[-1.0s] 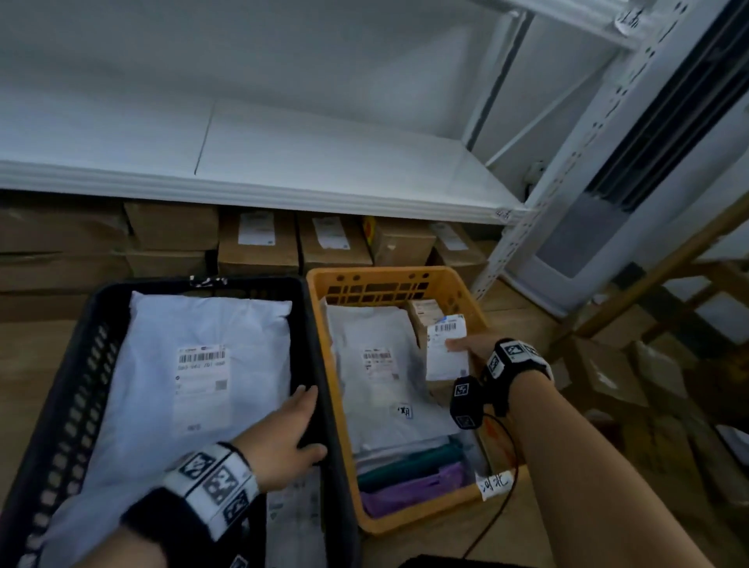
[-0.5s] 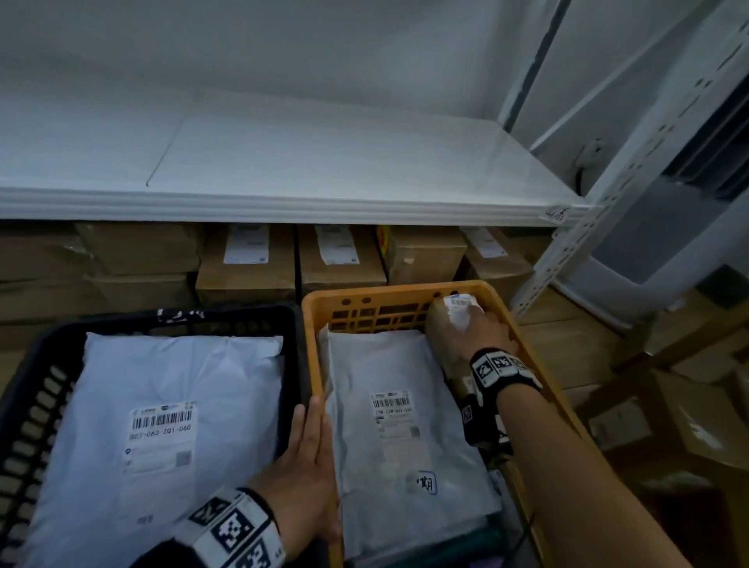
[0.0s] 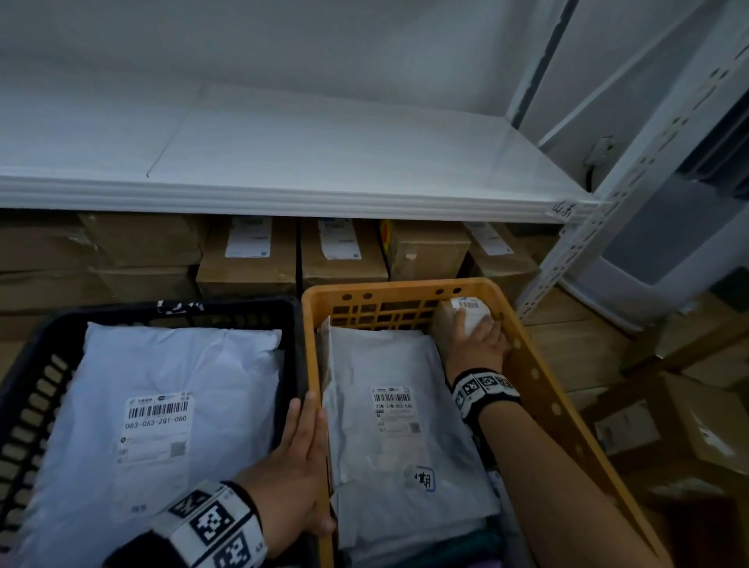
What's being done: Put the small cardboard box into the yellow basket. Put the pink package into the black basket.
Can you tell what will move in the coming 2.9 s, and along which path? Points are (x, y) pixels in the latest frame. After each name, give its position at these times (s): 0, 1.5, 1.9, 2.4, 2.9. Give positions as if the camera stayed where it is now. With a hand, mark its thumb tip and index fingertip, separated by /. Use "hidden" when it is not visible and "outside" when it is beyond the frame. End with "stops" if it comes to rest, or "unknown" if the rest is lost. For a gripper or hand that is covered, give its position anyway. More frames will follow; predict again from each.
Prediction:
left hand: (332, 522)/(322, 410) outside outside outside outside
right hand: (451, 348)/(464, 311) outside outside outside outside

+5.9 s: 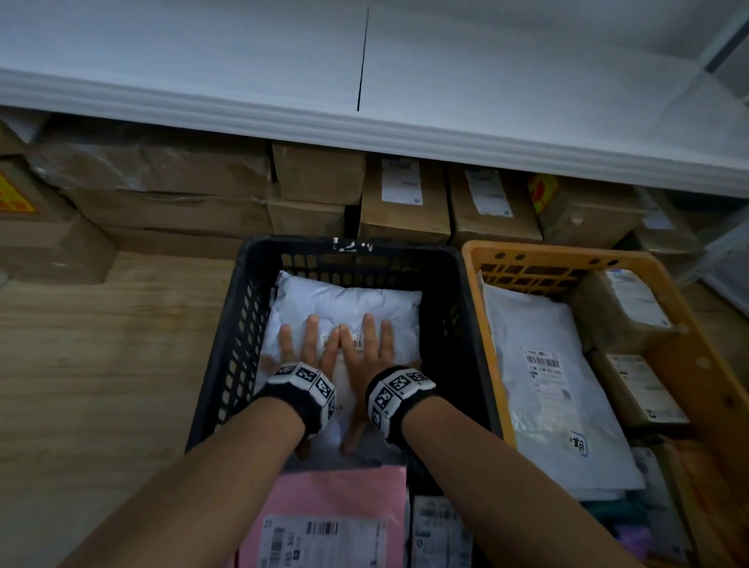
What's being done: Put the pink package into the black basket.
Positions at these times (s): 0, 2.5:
left hand: (338, 409)/(335, 330) (323, 435)/(355, 375)
right hand: (344, 443)/(346, 332) (492, 408)/(475, 347)

